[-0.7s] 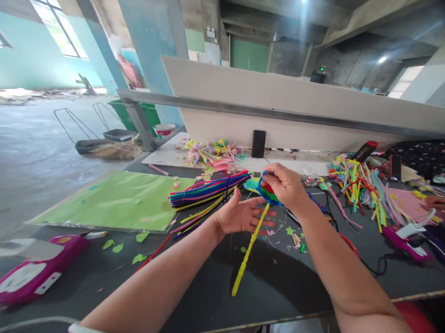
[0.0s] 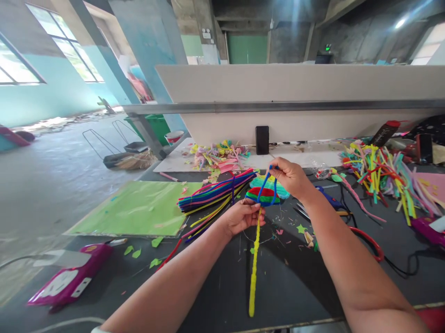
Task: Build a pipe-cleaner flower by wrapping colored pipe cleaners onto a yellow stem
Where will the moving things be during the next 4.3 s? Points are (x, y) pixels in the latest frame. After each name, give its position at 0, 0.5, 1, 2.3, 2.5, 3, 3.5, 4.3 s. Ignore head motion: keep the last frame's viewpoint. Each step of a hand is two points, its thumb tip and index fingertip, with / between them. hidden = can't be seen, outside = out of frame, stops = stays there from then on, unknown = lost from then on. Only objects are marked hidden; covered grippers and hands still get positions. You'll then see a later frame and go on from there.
pipe-cleaner flower with yellow stem: (259, 215) (262, 219) (264, 222) (263, 224) (264, 224) (264, 225) (263, 223) (258, 215)
left hand: (262, 207)/(261, 209) (265, 211)/(262, 212) (265, 216)/(265, 212) (266, 215)/(261, 214) (266, 215)/(261, 214) (267, 216)/(262, 214) (266, 215)/(260, 213) (260, 207)/(258, 208)
right hand: (268, 171)/(268, 173) (264, 180)/(261, 176) (270, 178)/(268, 181) (271, 174)/(270, 174) (274, 174)/(270, 172) (269, 170)/(264, 167) (270, 168)/(267, 164) (268, 203)/(268, 189)

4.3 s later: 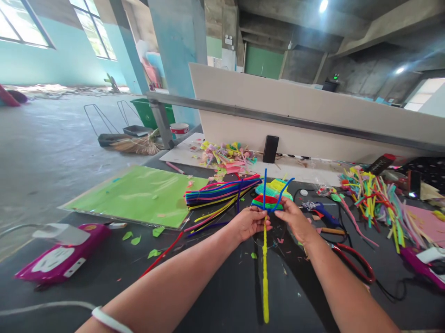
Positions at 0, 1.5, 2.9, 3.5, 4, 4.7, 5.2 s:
pipe-cleaner flower with yellow stem: (265, 221) (270, 223) (270, 223) (272, 223) (271, 221) (270, 223) (274, 222)
left hand: (267, 213)/(265, 214) (269, 214)/(270, 217) (271, 213)/(272, 216) (271, 210)/(273, 216) (272, 210)/(273, 214) (273, 211)/(274, 217) (269, 206)/(269, 200)
right hand: (277, 211)/(277, 198) (277, 215)/(273, 206) (276, 215)/(275, 207) (278, 215)/(275, 207) (277, 211)/(276, 207) (274, 212)/(274, 203) (279, 207)/(275, 203)

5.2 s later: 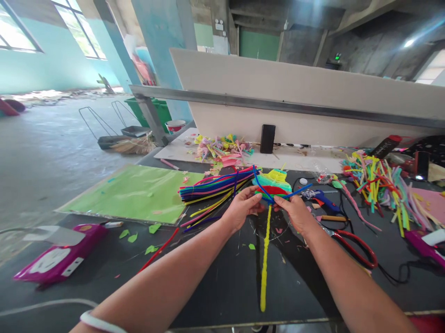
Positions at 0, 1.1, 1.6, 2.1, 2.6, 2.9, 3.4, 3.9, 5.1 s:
left hand: (263, 196)/(264, 190) (268, 204)/(267, 202) (267, 204)/(266, 202) (265, 204)/(265, 204) (265, 205)/(265, 205) (266, 204)/(265, 204) (266, 203)/(263, 202) (266, 204)/(263, 202) (267, 208)/(265, 206)

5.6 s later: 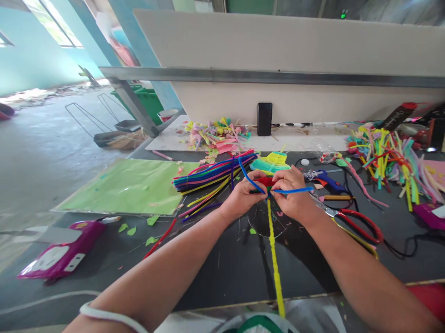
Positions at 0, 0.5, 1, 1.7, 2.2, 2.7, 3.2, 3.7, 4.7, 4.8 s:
pipe-cleaner flower with yellow stem: (269, 205) (269, 200) (269, 200) (270, 206) (269, 205) (272, 201) (271, 208) (271, 209) (279, 197) (278, 197)
left hand: (268, 197)/(269, 196) (263, 192)/(264, 188) (263, 192)/(264, 187) (265, 190)/(268, 189) (262, 192)/(265, 191) (261, 186)/(264, 187) (266, 192)/(267, 193) (268, 193)/(269, 193) (268, 188)/(266, 184) (269, 189)/(262, 180)
right hand: (273, 191)/(274, 193) (274, 186)/(278, 185) (274, 191)/(271, 193) (267, 194)/(267, 196) (266, 195)/(265, 196) (272, 188)/(273, 189) (272, 194)/(270, 182) (268, 202)/(269, 192) (277, 184)/(277, 176) (276, 184)/(276, 176)

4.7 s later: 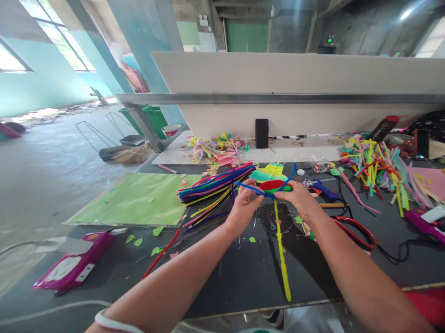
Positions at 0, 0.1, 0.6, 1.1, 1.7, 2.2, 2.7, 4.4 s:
left hand: (265, 198)/(263, 194) (266, 198)/(260, 190) (267, 195)/(265, 201) (269, 202)/(268, 203) (267, 200)/(268, 200) (267, 201)/(269, 200) (263, 197)/(266, 197) (262, 193)/(261, 192)

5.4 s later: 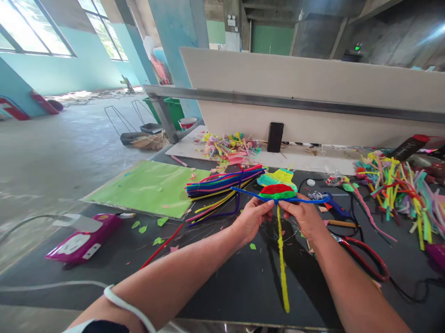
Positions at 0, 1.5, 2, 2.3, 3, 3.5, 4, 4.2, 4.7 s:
pipe-cleaner flower with yellow stem: (279, 210) (274, 212) (272, 212) (270, 210) (270, 209) (269, 210) (270, 211) stops
right hand: (280, 202)/(280, 201) (282, 200)/(280, 200) (282, 199)/(278, 199) (288, 194)/(287, 196) (287, 193)/(287, 202) (290, 196)/(285, 193) (286, 196)/(284, 195) (285, 198)/(282, 197) (285, 201)/(284, 204)

